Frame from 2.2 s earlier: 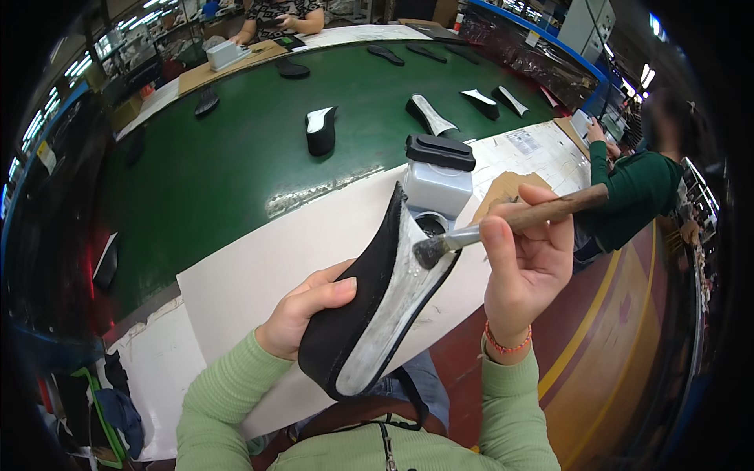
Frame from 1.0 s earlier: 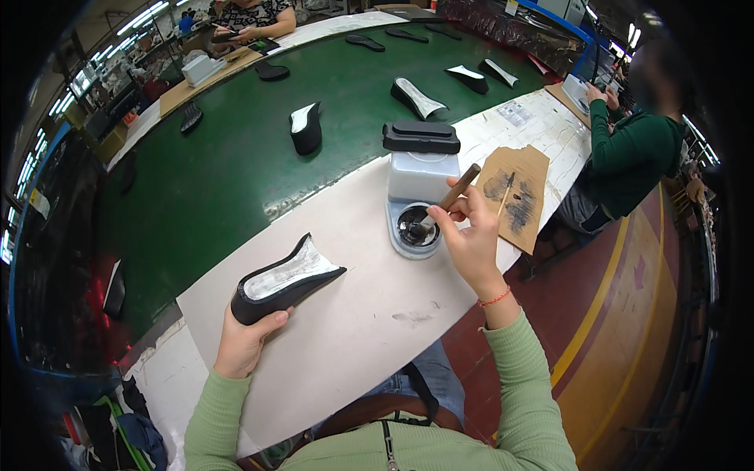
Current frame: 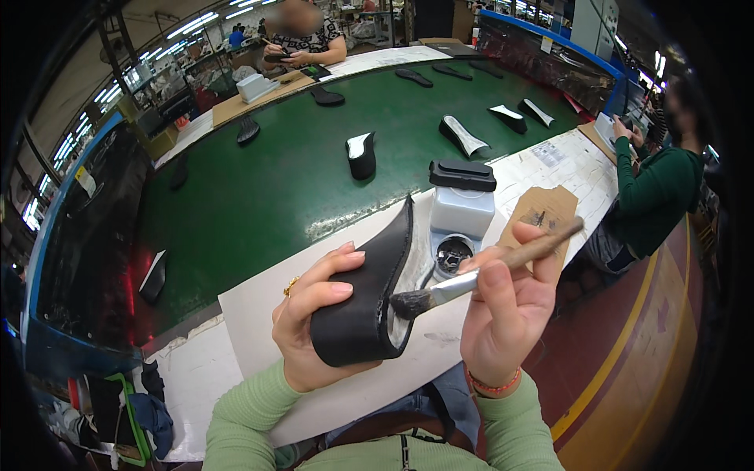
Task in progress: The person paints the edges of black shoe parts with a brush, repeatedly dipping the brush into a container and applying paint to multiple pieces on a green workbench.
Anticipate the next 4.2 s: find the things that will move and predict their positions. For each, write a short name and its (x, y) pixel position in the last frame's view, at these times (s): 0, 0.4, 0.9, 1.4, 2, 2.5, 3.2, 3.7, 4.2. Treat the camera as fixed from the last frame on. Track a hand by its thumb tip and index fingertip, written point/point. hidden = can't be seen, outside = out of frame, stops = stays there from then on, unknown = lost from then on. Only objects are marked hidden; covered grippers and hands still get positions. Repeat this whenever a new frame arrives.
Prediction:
wooden-handled brush: (487, 272) (502, 290) (511, 295) (523, 294) (537, 303) (543, 307) (543, 325) (537, 335) (520, 331)
black and white wedge sole: (371, 294) (369, 287) (362, 288) (363, 289) (367, 295) (367, 305) (369, 315) (373, 322) (378, 327)
left hand: (395, 341)/(350, 287) (397, 333)/(352, 294) (391, 331)/(359, 300) (392, 333)/(361, 298) (397, 339)/(363, 287) (385, 342)/(364, 275) (392, 357)/(369, 272) (393, 366)/(375, 276) (395, 366)/(379, 286)
right hand: (485, 271)/(516, 221) (499, 289)/(536, 237) (502, 297)/(543, 234) (501, 310)/(556, 227) (485, 333)/(566, 243) (477, 338)/(564, 251) (460, 350)/(551, 279) (452, 394)/(539, 297) (437, 353)/(494, 303)

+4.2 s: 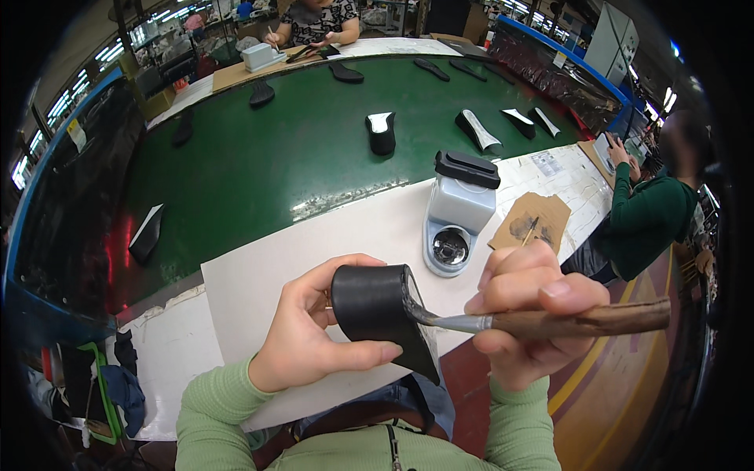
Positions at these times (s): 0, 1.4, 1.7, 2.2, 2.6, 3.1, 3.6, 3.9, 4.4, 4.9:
wooden-handled brush: (540, 323) (516, 332) (514, 310) (503, 271) (497, 277) (508, 303) (505, 286) (436, 363) (451, 319) (486, 237)
black and white wedge sole: (379, 312) (381, 315) (374, 314) (371, 314) (368, 312) (367, 312) (373, 325) (359, 311) (371, 324) (367, 307)
left hand: (394, 353)/(382, 269) (382, 337)/(380, 282) (373, 328)/(370, 275) (384, 336)/(367, 271) (381, 334)/(362, 270) (378, 332)/(363, 270) (335, 292)/(370, 274) (315, 267)/(363, 264) (334, 283)/(373, 264) (343, 274)/(368, 274)
right hand: (450, 341)/(524, 292) (434, 348)/(496, 305) (470, 340)/(523, 266) (476, 277)/(538, 213) (467, 286)/(524, 221) (446, 313)/(521, 258) (457, 300)/(538, 251) (397, 364)/(434, 367) (441, 339)/(448, 283) (475, 237)/(493, 221)

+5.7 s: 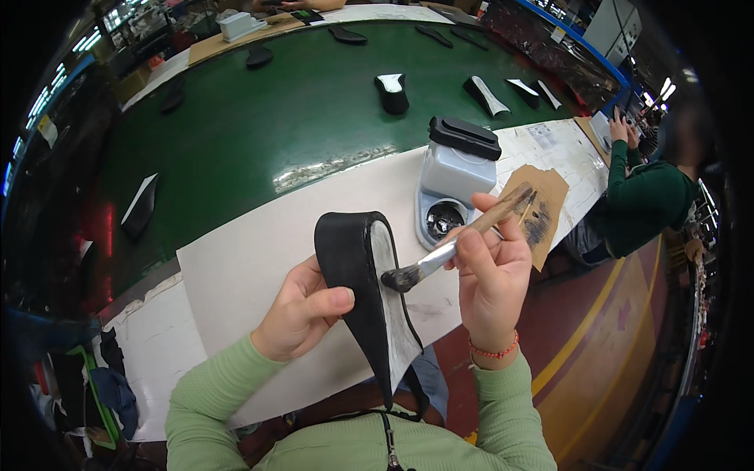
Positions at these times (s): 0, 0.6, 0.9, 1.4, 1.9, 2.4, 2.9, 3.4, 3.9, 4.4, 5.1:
wooden-handled brush: (459, 241) (498, 256) (494, 261) (493, 271) (491, 282) (489, 293) (488, 301) (489, 311) (489, 326) (491, 274) (468, 274)
black and white wedge sole: (369, 292) (361, 301) (351, 298) (344, 292) (332, 284) (328, 277) (322, 273) (314, 272) (311, 267) (330, 287) (301, 258)
left hand: (348, 296)/(362, 252) (365, 340)/(350, 246) (363, 341)/(333, 245) (358, 335)/(324, 242) (351, 332)/(313, 237) (344, 325)/(307, 232) (337, 320)/(305, 228) (327, 314)/(300, 222) (319, 310)/(293, 217) (318, 316)/(320, 231) (307, 289)/(282, 212)
right hand: (465, 236)/(474, 201) (496, 264)/(546, 213) (487, 265)/(536, 212) (480, 278)/(533, 207) (463, 292)/(535, 224) (450, 303)/(531, 246) (448, 312)/(527, 254) (448, 322)/(527, 263) (442, 340)/(520, 284) (470, 296)/(536, 234) (456, 278)/(491, 213)

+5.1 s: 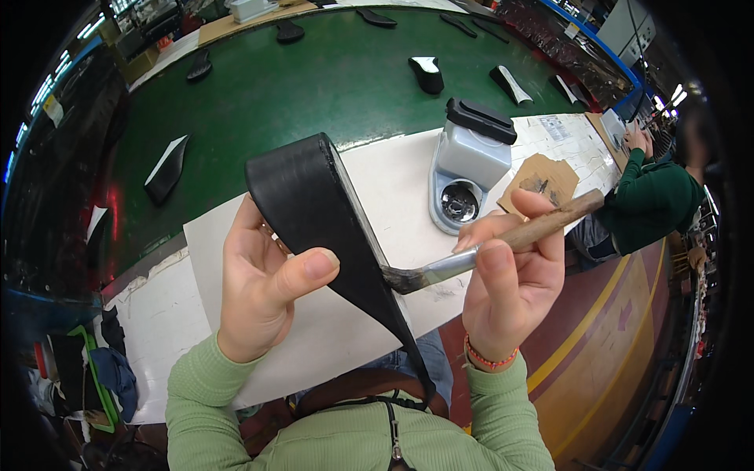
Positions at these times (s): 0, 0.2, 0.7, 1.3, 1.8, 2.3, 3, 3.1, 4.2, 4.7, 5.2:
wooden-handled brush: (495, 246) (497, 253) (498, 258) (505, 280) (506, 247) (499, 253) (512, 281) (514, 286) (524, 301) (527, 357) (537, 393)
black and white wedge sole: (324, 224) (319, 221) (314, 218) (307, 215) (321, 224) (318, 221) (309, 218) (309, 218) (315, 216) (318, 217) (321, 216)
left hand: (332, 254)/(303, 178) (332, 259)/(298, 178) (323, 254)/(292, 178) (307, 241)/(284, 174) (322, 252)/(297, 178) (321, 250)/(295, 178) (303, 236)/(285, 173) (301, 235)/(285, 173) (291, 220)/(292, 177) (283, 208)/(294, 180) (279, 205)/(294, 180)
right hand: (484, 249)/(517, 187) (476, 256)/(520, 196) (480, 262)/(516, 201) (479, 289)/(528, 221) (496, 256)/(541, 192) (490, 262)/(509, 187) (480, 296)/(524, 222) (480, 301)/(527, 226) (479, 319)/(552, 253) (461, 369)/(555, 335) (484, 401)/(573, 381)

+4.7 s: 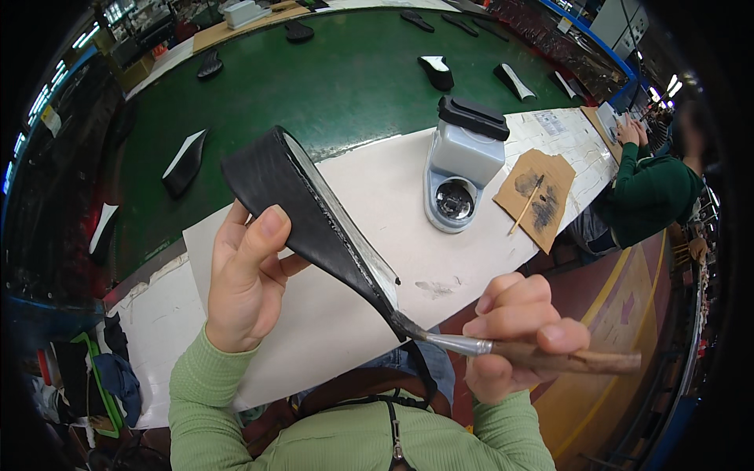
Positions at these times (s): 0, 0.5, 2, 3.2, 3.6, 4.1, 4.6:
wooden-handled brush: (516, 352) (528, 389) (445, 342) (506, 236) (500, 230) (498, 231) (506, 232)
black and white wedge sole: (309, 219) (310, 220) (341, 243) (328, 179) (347, 100) (378, 89) (388, 96)
black and white wedge sole: (184, 164) (184, 164) (184, 164) (184, 164) (184, 164) (184, 164) (200, 136)
left hand: (273, 211)/(285, 184) (270, 208)/(285, 183) (274, 204)/(326, 192) (271, 154)/(310, 140) (314, 100)/(332, 97) (346, 92)/(353, 91) (206, 135)/(203, 128)
right hand: (451, 365)/(544, 330) (475, 397)/(564, 376) (403, 352)/(443, 342) (510, 237)/(507, 225) (510, 227)/(506, 218) (507, 228)/(504, 221) (519, 233)/(512, 222)

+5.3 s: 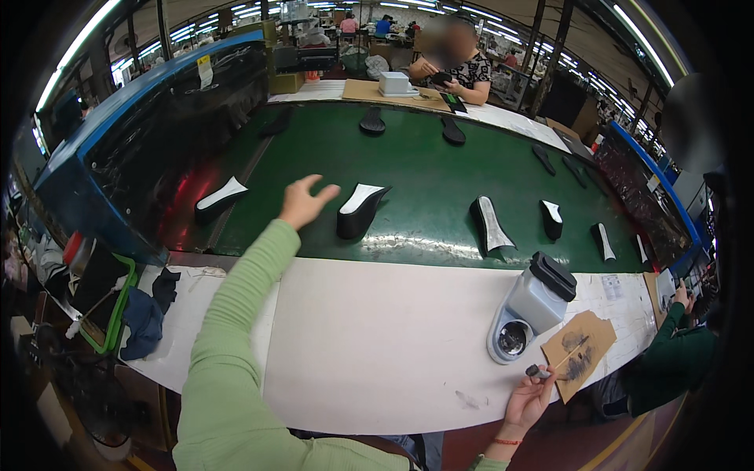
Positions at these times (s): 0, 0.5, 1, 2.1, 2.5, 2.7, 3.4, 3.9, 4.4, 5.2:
wooden-handled brush: (547, 374) (542, 369) (541, 366) (524, 361) (500, 368) (510, 370) (477, 384) (559, 353) (552, 335) (530, 343)
black and white wedge sole: (220, 199) (216, 195) (325, 202) (452, 364) (453, 358) (452, 362) (449, 356) (449, 349) (437, 346) (437, 361)
left hand: (332, 192)/(315, 178) (206, 200)/(194, 197) (294, 225)/(308, 212) (431, 337)/(449, 364) (427, 328)/(455, 363) (425, 331)/(455, 367) (422, 328)/(451, 359) (430, 334)/(446, 343) (426, 342)/(438, 324) (429, 356)/(442, 322)
right hand: (556, 379)/(553, 367) (546, 376)/(547, 363) (545, 369)/(546, 358) (503, 357)/(535, 352) (492, 366)/(514, 369) (494, 366)/(520, 370) (463, 377)/(484, 387) (550, 352)/(565, 338) (545, 336)/(564, 326) (533, 339)/(551, 327)

